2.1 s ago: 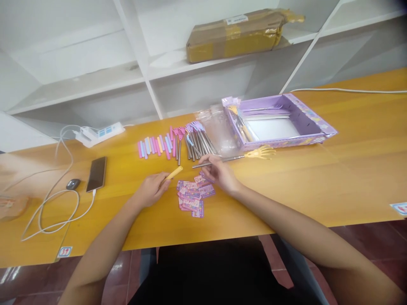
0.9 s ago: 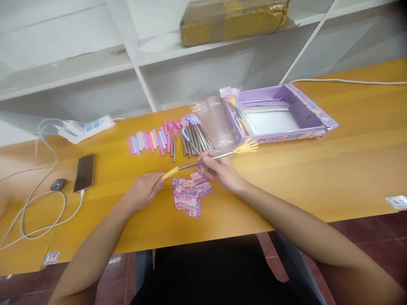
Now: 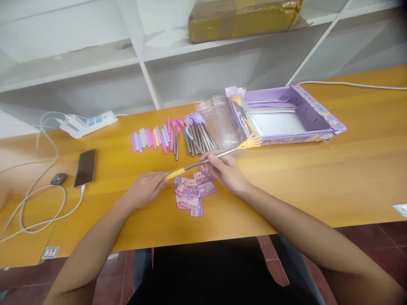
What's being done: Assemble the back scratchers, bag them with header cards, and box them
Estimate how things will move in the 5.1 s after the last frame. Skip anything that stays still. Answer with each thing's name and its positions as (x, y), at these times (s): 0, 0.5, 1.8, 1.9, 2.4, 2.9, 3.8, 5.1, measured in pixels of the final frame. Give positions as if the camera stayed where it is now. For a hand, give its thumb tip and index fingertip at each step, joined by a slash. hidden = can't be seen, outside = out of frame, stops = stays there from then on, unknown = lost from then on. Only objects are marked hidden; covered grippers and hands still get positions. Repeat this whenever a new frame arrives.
telescopic metal back scratcher with yellow claw: (222, 154) (221, 155) (226, 167) (225, 177) (224, 186) (222, 190) (221, 197) (218, 204)
yellow handle grip: (175, 174) (175, 175) (175, 191) (174, 201) (175, 206) (174, 207) (181, 213) (184, 213)
left hand: (167, 181)/(169, 178) (167, 181)/(170, 177) (165, 199)/(165, 205) (164, 209)/(170, 209) (176, 206)/(178, 208) (176, 207)/(175, 212) (183, 213)/(183, 215) (188, 214)/(190, 214)
right hand: (209, 154)/(201, 163) (209, 155)/(200, 165) (276, 131)/(239, 153) (276, 143)/(241, 162) (261, 162)/(240, 176) (260, 167)/(238, 184) (249, 179)/(228, 197) (242, 188)/(220, 210)

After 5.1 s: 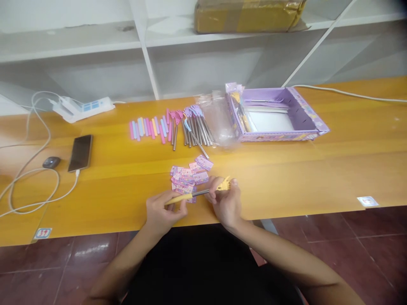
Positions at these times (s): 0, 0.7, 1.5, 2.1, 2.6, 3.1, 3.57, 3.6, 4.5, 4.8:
telescopic metal back scratcher with yellow claw: (211, 190) (214, 190) (209, 187) (275, 188) (268, 191) (256, 190) (244, 183) (245, 183) (212, 198) (209, 195)
yellow handle grip: (179, 198) (182, 198) (184, 200) (147, 206) (142, 207) (141, 206) (147, 203) (147, 203) (186, 204) (184, 201)
left hand: (183, 199)/(184, 199) (185, 198)/(188, 200) (185, 202)/(189, 198) (148, 208)/(149, 210) (140, 203)/(140, 209) (139, 200)/(140, 204) (137, 203)/(140, 207) (141, 203)/(143, 207) (178, 204)/(183, 205) (177, 203)/(181, 203)
right hand: (234, 175)/(212, 194) (234, 175)/(213, 195) (223, 170)/(203, 187) (396, 153)/(386, 169) (406, 167)/(391, 180) (382, 158)/(372, 178) (350, 146)/(345, 169) (342, 145)/(338, 167) (238, 176)/(225, 203) (231, 173)/(219, 197)

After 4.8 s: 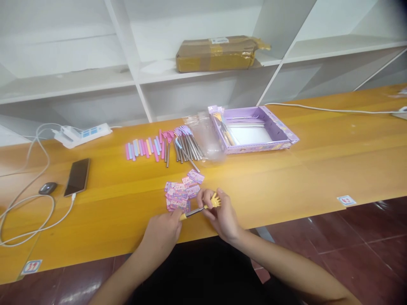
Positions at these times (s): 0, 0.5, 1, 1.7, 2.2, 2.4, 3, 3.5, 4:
telescopic metal back scratcher with yellow claw: (203, 208) (204, 207) (207, 195) (202, 200) (210, 198) (211, 197) (209, 220) (209, 220) (207, 215)
yellow handle grip: (181, 218) (182, 216) (159, 211) (102, 224) (107, 222) (112, 222) (184, 224) (188, 226) (185, 221)
left hand: (173, 220)/(178, 219) (175, 218)/(177, 218) (148, 214)/(152, 216) (96, 224)/(97, 229) (100, 221)/(104, 224) (104, 219)/(111, 219) (170, 225)/(176, 226) (176, 226)/(178, 228) (173, 221)/(177, 223)
right hand: (217, 185)/(210, 209) (216, 184)/(214, 207) (241, 170)/(244, 187) (282, 173)/(287, 182) (288, 172)/(297, 181) (288, 169)/(297, 179) (226, 202)/(217, 227) (224, 199)/(216, 223) (221, 195)/(213, 217)

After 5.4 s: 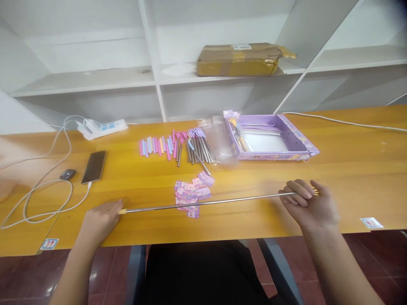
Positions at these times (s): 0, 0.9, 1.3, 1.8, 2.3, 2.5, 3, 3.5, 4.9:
telescopic metal back scratcher with yellow claw: (221, 202) (211, 208) (216, 223) (213, 220) (202, 209) (180, 195) (170, 184) (189, 181) (204, 210)
yellow handle grip: (121, 212) (173, 215) (193, 224) (191, 221) (176, 215) (159, 207) (156, 204) hidden hidden
clear plastic bag: (219, 141) (219, 141) (219, 141) (219, 141) (219, 141) (219, 141) (214, 138) (155, 171) (144, 191)
left hand: (113, 209)/(121, 206) (163, 215)/(168, 218) (180, 220)/(185, 223) (179, 217)/(184, 222) (172, 213)/(173, 219) (161, 207)/(156, 216) (155, 206)/(159, 199) (184, 209)/(189, 206) (176, 201)/(177, 208)
right hand: (307, 185)/(312, 194) (241, 190)/(228, 204) (237, 207)/(226, 231) (235, 205)/(223, 228) (235, 185)/(200, 200) (213, 160)/(215, 154) (226, 150)/(225, 149) (194, 224)/(183, 220) (214, 217)/(209, 223)

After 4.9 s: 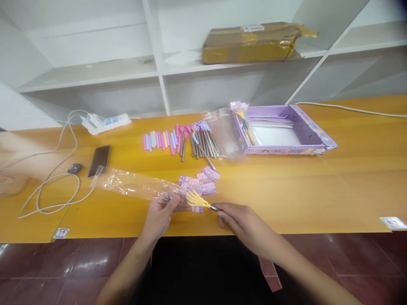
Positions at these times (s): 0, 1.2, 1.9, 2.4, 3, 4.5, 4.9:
telescopic metal back scratcher with yellow claw: (208, 205) (208, 209) (172, 193) (160, 192) (156, 182) (170, 176) (170, 176)
yellow handle grip: hidden hidden (209, 206) (196, 205) (186, 202) (192, 205) (191, 204)
clear plastic bag: (145, 187) (154, 183) (152, 183) (163, 189) (167, 185) (174, 181) (174, 179)
left hand: (179, 196)/(181, 202) (191, 204)/(191, 206) (177, 192)/(179, 194) (190, 200)/(192, 201) (198, 208)/(201, 209) (203, 218)/(203, 214) (203, 216)/(202, 218)
right hand: (218, 212)/(213, 218) (217, 213)/(211, 218) (218, 211)/(228, 224) (211, 215)/(207, 217) (206, 216)/(204, 201) (203, 212)/(203, 209) (202, 211)/(203, 207)

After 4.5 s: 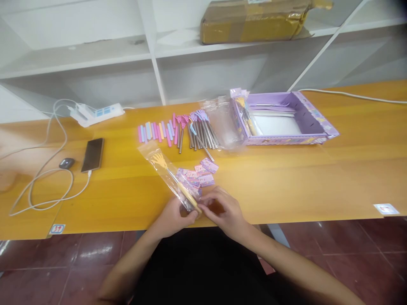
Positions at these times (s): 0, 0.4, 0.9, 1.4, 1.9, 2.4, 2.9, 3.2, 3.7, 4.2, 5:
telescopic metal back scratcher with yellow claw: (167, 169) (166, 169) (170, 170) (175, 169) (176, 170) (186, 170) (209, 215) (199, 210) (192, 203) stops
yellow handle grip: (190, 198) (189, 197) (192, 201) (196, 205) (196, 205) (198, 210) (203, 236) (200, 235) (199, 231) stops
clear plastic bag: (169, 175) (168, 173) (170, 173) (178, 175) (178, 176) (187, 177) (207, 223) (198, 217) (193, 209) stops
pink and purple header card: (209, 165) (209, 165) (209, 165) (209, 165) (209, 165) (209, 165) (209, 165) (209, 165) (209, 165) (211, 172) (189, 160)
left hand: (201, 211)/(201, 206) (201, 208)/(200, 210) (202, 210)/(203, 211) (202, 214)/(210, 200) (201, 213)/(210, 205) (199, 217)/(207, 211) (196, 229)/(192, 224) (189, 195)/(195, 182) (180, 176)/(178, 168) (174, 170)/(175, 168) (176, 168)/(174, 162)
right hand: (201, 205)/(201, 202) (200, 204)/(201, 199) (200, 206)/(212, 213) (204, 212)/(200, 226) (205, 211)/(198, 226) (207, 210)/(208, 221) (198, 226)/(203, 227) (189, 224)/(195, 222) (206, 185)/(206, 174) (208, 183)/(215, 186) (197, 161)/(201, 161)

